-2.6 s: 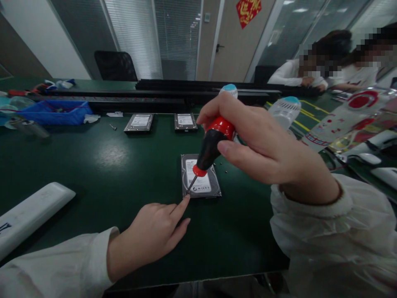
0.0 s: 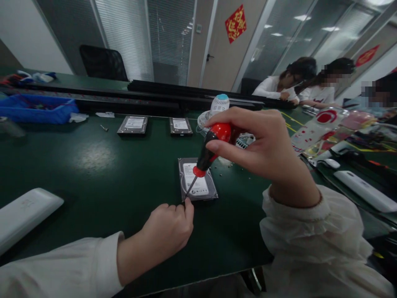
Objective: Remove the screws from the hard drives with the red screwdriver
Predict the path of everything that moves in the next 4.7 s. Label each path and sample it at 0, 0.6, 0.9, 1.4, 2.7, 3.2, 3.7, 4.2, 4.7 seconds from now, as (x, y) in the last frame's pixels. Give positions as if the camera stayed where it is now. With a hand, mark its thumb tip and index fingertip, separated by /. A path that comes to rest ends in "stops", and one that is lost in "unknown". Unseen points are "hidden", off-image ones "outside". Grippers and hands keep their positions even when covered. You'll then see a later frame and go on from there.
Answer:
right hand: (210, 143)/(206, 130) (221, 136)/(200, 115) (217, 152)/(208, 113) (209, 155)/(205, 112) (214, 156)/(208, 116) (219, 154)/(206, 114) (221, 154)/(212, 107) (221, 147)/(209, 107) (223, 151)/(212, 109)

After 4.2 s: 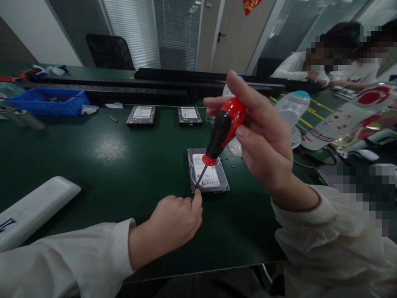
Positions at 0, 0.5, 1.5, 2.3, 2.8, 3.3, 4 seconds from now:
right hand: (241, 132)/(227, 81) (243, 137)/(231, 83) (238, 137)/(229, 89) (237, 144)/(233, 85) (236, 145)/(238, 80) (227, 147)/(240, 96) (234, 140)/(237, 89)

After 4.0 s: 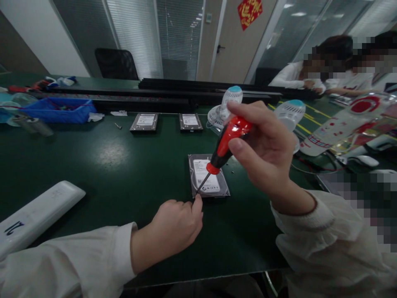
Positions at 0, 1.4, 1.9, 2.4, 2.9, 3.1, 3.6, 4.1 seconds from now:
right hand: (231, 147)/(231, 104) (234, 147)/(238, 110) (231, 148)/(242, 112) (230, 151)/(244, 113) (228, 150)/(240, 107) (226, 154)/(239, 108) (231, 154)/(239, 111) (224, 152)/(238, 113)

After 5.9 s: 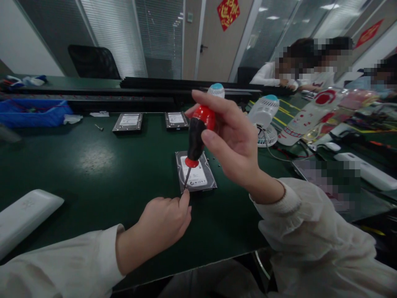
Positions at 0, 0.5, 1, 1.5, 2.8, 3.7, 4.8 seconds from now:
red and black screwdriver: (195, 147) (204, 151) (204, 145) (198, 144) (201, 149) (196, 149) (198, 146)
right hand: (207, 137)/(192, 104) (210, 135)/(197, 105) (218, 130)/(194, 100) (215, 134)/(207, 101) (202, 142)/(199, 100) (210, 135)/(192, 101) (210, 137)/(195, 100)

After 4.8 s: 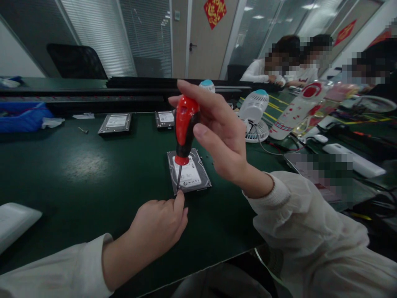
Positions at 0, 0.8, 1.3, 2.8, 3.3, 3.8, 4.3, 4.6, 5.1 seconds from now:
red and black screwdriver: (184, 143) (183, 145) (190, 147) (187, 151) (187, 150) (185, 145) (190, 141) stops
right hand: (196, 132)/(176, 91) (200, 130)/(177, 92) (196, 134)/(182, 96) (192, 138)/(201, 106) (195, 135)/(193, 100) (203, 132)/(188, 95) (200, 128)/(197, 96) (198, 134)/(195, 95) (194, 135)/(197, 98)

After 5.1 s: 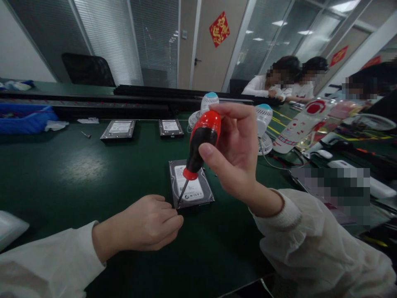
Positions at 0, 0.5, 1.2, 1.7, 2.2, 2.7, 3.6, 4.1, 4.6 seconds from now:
red and black screwdriver: (196, 157) (196, 158) (198, 153) (198, 153) (214, 138) (254, 183) (242, 212) stops
left hand: (178, 224)/(176, 227) (178, 219)/(180, 220) (175, 216)/(176, 214) (175, 214)/(178, 209) (175, 216)/(177, 213) (166, 185)/(163, 193) (174, 185)/(167, 161) (175, 184)/(167, 161) (178, 190)/(170, 163)
right hand: (202, 150)/(208, 112) (195, 155)/(211, 114) (196, 148)/(212, 111) (195, 146)/(213, 110) (214, 130)/(246, 81) (251, 197)/(274, 203) (240, 197)/(234, 188) (217, 177)/(216, 175) (216, 176)/(216, 177)

